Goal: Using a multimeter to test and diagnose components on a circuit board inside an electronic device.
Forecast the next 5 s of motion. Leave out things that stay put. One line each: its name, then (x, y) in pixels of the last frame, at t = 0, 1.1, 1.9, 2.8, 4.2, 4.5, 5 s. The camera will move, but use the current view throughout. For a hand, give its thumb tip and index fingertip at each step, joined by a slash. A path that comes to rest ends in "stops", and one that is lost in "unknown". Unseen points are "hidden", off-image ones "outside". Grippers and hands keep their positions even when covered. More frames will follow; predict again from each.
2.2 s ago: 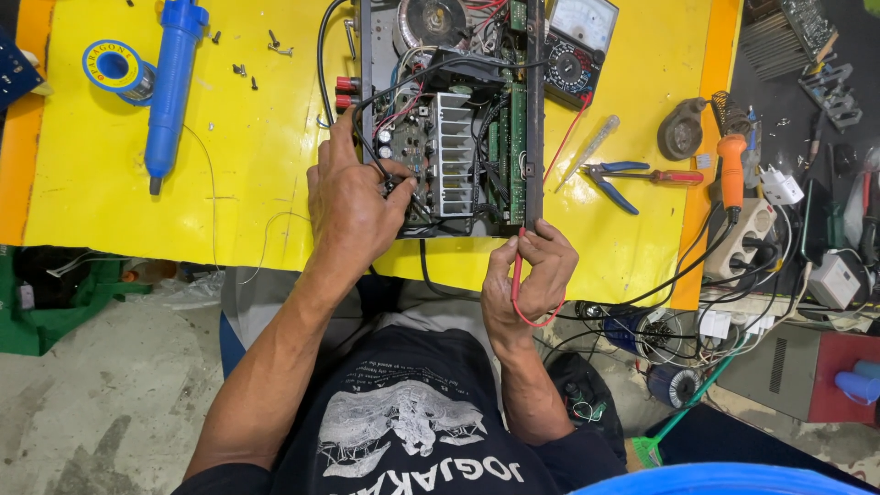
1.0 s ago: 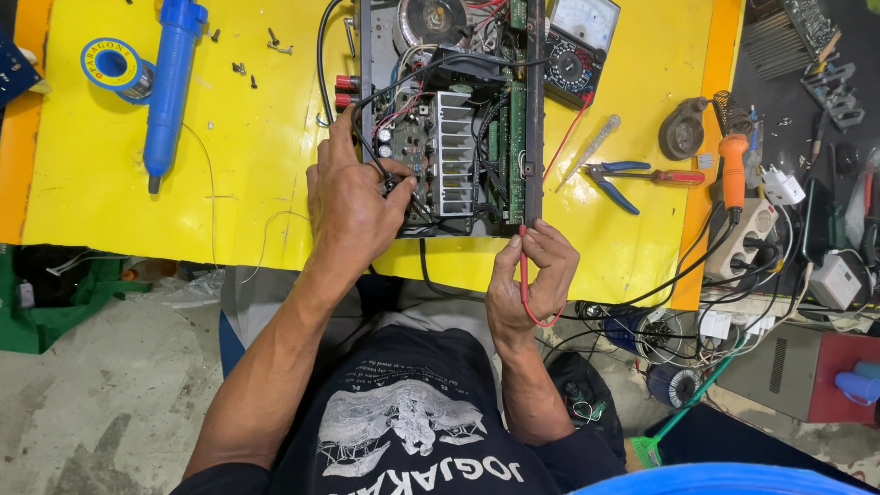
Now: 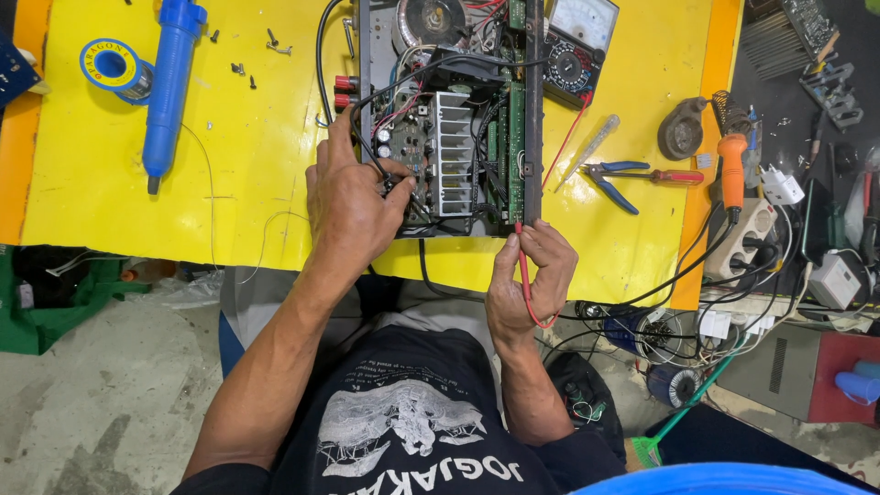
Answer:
red multimeter probe: (524, 263) (525, 259) (524, 249) stops
right hand: (516, 235)/(521, 237) (519, 232)/(524, 234) (520, 219)/(521, 227) stops

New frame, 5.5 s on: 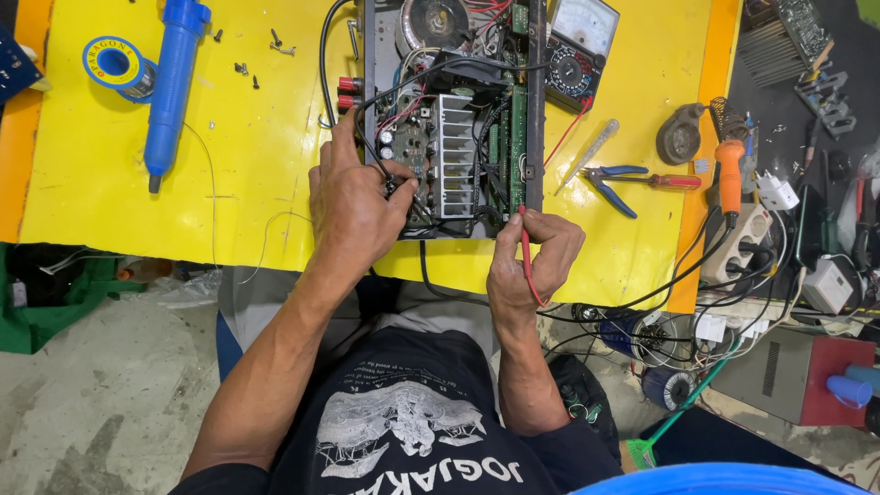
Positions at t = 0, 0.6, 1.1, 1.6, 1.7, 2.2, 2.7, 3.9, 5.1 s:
red multimeter probe: (525, 245) (526, 241) (527, 239) (531, 232) (528, 225) (526, 220) (528, 221) (534, 209) (514, 214)
black multimeter probe: (393, 187) (394, 188) (393, 189) (393, 188) (392, 187) (391, 185) (391, 186) (390, 187) (376, 196)
right hand: (520, 215)/(524, 220) (520, 211)/(524, 216) (521, 207)/(524, 211) (520, 200)/(525, 202) (519, 194)/(523, 195) (513, 189)/(518, 192) (518, 188)/(522, 194) (520, 175)/(524, 176) (501, 187)/(507, 183)

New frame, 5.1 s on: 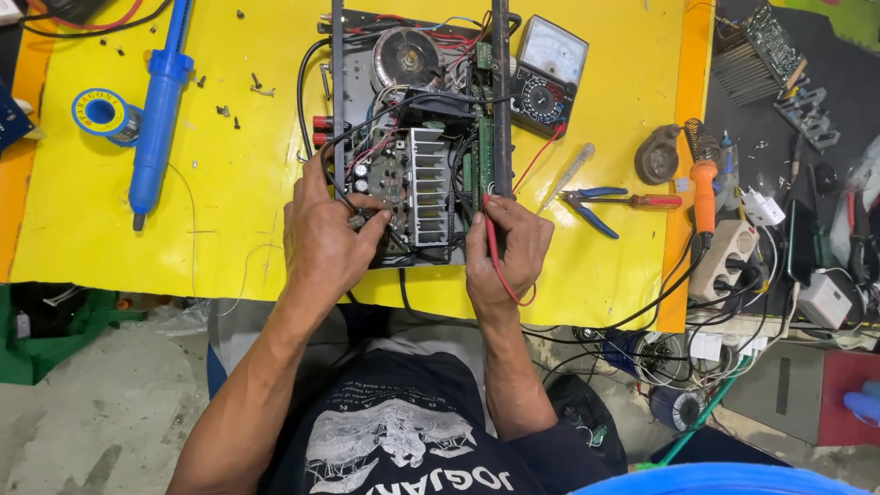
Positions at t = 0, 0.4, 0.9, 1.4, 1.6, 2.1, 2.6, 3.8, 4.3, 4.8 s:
red multimeter probe: (492, 237) (497, 239) (506, 228) (510, 225) (510, 224) (518, 220) (538, 203) stops
black multimeter probe: (359, 220) (349, 226) (348, 224) (351, 225) (352, 226) (358, 222) (443, 173) stops
left hand: (384, 220)/(381, 217) (372, 225)/(371, 222) (371, 225)/(370, 220) (373, 224)/(374, 220) (374, 225)/(374, 221) (382, 215)/(378, 213) (477, 176)/(485, 173) (458, 163)/(465, 159) stops
right hand: (480, 210)/(485, 207) (478, 214)/(486, 206) (483, 208)/(488, 201) (490, 206)/(494, 200) (488, 206)/(493, 200) (496, 204)/(502, 197) (516, 188)/(522, 179) stops

